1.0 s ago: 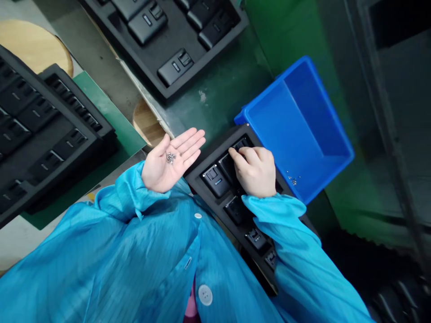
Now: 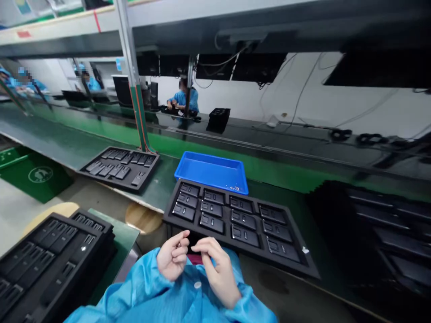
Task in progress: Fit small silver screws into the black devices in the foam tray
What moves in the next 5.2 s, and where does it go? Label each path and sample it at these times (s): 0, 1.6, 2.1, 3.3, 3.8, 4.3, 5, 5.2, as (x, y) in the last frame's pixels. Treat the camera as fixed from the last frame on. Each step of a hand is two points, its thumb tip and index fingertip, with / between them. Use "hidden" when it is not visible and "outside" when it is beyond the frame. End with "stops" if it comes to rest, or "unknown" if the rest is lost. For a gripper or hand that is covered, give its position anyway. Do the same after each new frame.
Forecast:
handful of small silver screws: hidden hidden (207, 219) (191, 217) (191, 217) (189, 214) (188, 214) (179, 216)
right hand: (202, 249)/(192, 253) (245, 204)/(236, 200) (218, 209)/(218, 213) (197, 208)/(198, 211) (194, 209)/(195, 213) (195, 211)/(197, 215) (196, 201)/(197, 205) (194, 185)/(194, 187)

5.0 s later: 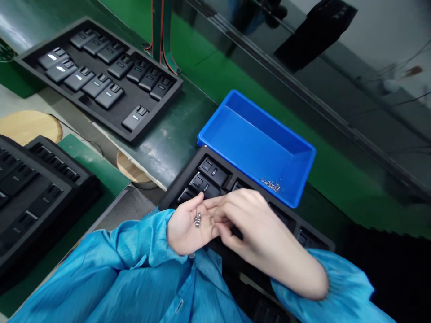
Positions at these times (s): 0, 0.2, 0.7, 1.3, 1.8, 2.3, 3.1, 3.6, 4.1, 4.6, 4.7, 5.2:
handful of small silver screws: (198, 220) (183, 214) (161, 199) (157, 199) (155, 198) (155, 199) (155, 195) (154, 197) (151, 201) hidden hidden hidden
small black device: (213, 171) (213, 171) (213, 171) (213, 171) (213, 171) (213, 171) (213, 171) (212, 169) (213, 171) (258, 173) (249, 186) (232, 206)
left hand: (205, 195)/(228, 201) (188, 187)/(213, 188) (164, 179)/(172, 180) (160, 179)/(168, 180) (159, 179)/(166, 180) (157, 179)/(166, 180) (156, 177)/(166, 176) (157, 178)/(166, 179) (156, 180)/(163, 182) (167, 175)/(175, 183) (176, 172)/(185, 181) (202, 181)/(223, 182)
right hand: (224, 216)/(225, 226) (231, 179)/(231, 186) (213, 163)/(211, 169) (200, 166)/(201, 171) (200, 171)/(198, 172) (217, 188)/(209, 182) (218, 180)/(216, 171) (214, 177)/(219, 168) (212, 180)/(221, 171) (253, 186)/(263, 173) (247, 196)/(255, 183) (235, 214)/(238, 196)

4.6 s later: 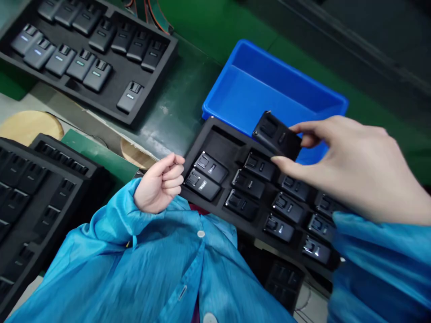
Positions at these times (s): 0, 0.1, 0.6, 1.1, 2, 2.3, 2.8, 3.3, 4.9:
small black device: (277, 136) (265, 153) (244, 178) (246, 174) (244, 170) (248, 165) (259, 149) (221, 143) (220, 141)
left hand: (172, 155)/(181, 161) (181, 150)/(192, 158) (211, 156)/(235, 154) (203, 153)/(234, 152) (200, 146)/(229, 143) (192, 160)/(208, 160) (191, 174)/(198, 175) (195, 175)/(201, 176) (185, 187)/(195, 184)
right hand: (271, 152)/(282, 137) (264, 165)/(272, 149) (251, 186)/(253, 167) (254, 183)/(256, 164) (253, 180)/(254, 159) (257, 176)/(259, 156) (264, 161)/(267, 148) (227, 153)/(231, 145) (212, 172)/(207, 160)

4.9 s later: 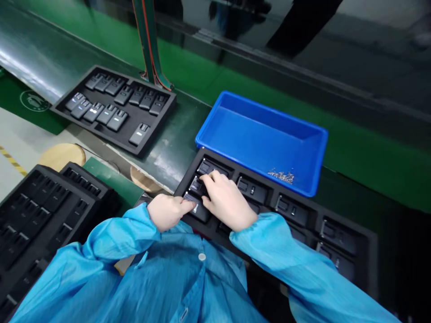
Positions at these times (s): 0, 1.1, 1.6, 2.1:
black foam tray of devices: (268, 220) (254, 219) (255, 221) (255, 222)
right hand: (207, 195)/(202, 184) (360, 280)/(368, 264) unknown

